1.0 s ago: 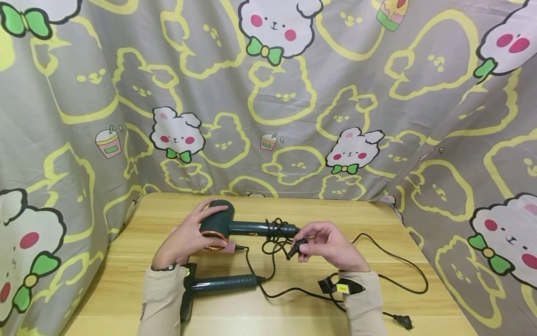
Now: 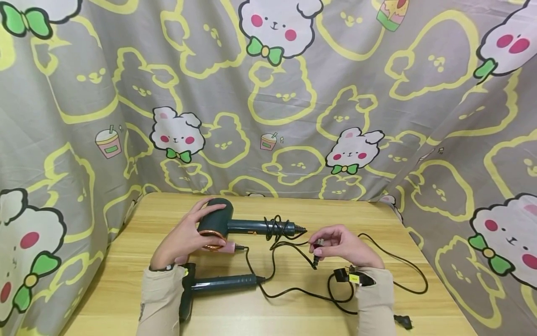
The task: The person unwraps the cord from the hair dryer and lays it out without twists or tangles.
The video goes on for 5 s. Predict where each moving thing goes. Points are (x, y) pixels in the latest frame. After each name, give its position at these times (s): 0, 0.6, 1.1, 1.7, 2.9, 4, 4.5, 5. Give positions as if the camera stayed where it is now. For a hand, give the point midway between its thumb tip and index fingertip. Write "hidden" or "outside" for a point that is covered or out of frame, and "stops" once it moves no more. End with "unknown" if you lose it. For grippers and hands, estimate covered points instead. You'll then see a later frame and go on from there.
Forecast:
dark green hair dryer with copper ring and black cord: (232, 225) (233, 227) (237, 230) (240, 232) (235, 225) (231, 223) (232, 224) (237, 227)
left hand: (225, 226) (226, 226) (231, 229) (235, 231) (229, 225) (224, 223) (225, 224) (229, 227)
right hand: (313, 251) (310, 237) (311, 227) (308, 219) (297, 241) (298, 259) (289, 254) (289, 245)

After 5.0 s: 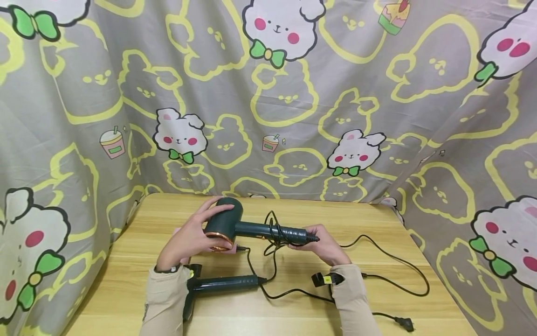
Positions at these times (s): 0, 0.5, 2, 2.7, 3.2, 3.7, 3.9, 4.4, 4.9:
left hand: (232, 227) (237, 231) (242, 224) (242, 229) (239, 228) (237, 229) stops
right hand: (291, 246) (294, 229) (303, 215) (303, 213) (307, 216) (304, 231) (302, 240) (300, 240) (306, 246)

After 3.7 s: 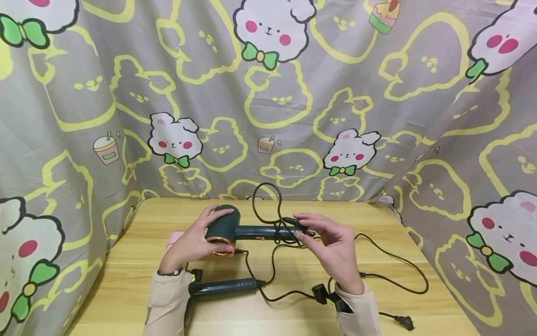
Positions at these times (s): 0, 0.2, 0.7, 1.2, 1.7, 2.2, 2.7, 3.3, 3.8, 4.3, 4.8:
left hand: (233, 231) (233, 231) (232, 230) (230, 229) (227, 227) (222, 226) (220, 226) (224, 229) (229, 232) (233, 235) (236, 237)
right hand: (299, 232) (297, 241) (295, 241) (301, 247) (300, 247) (297, 249) (292, 253) (296, 239) (305, 225) (311, 218) (318, 215)

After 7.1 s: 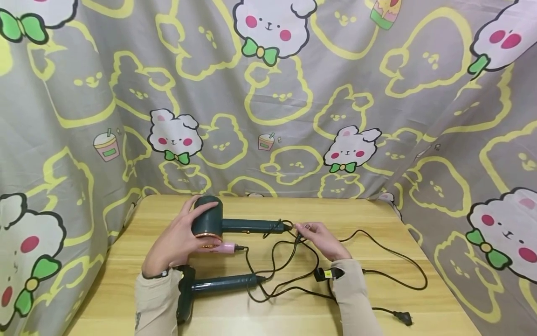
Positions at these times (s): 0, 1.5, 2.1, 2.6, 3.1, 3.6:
dark green hair dryer with copper ring and black cord: (226, 225) (207, 212) (217, 212) (218, 217) stops
left hand: (218, 224) (199, 207) (207, 206) (208, 211) (208, 214) (203, 214)
right hand: (296, 231) (381, 213) (335, 256) (305, 335) unknown

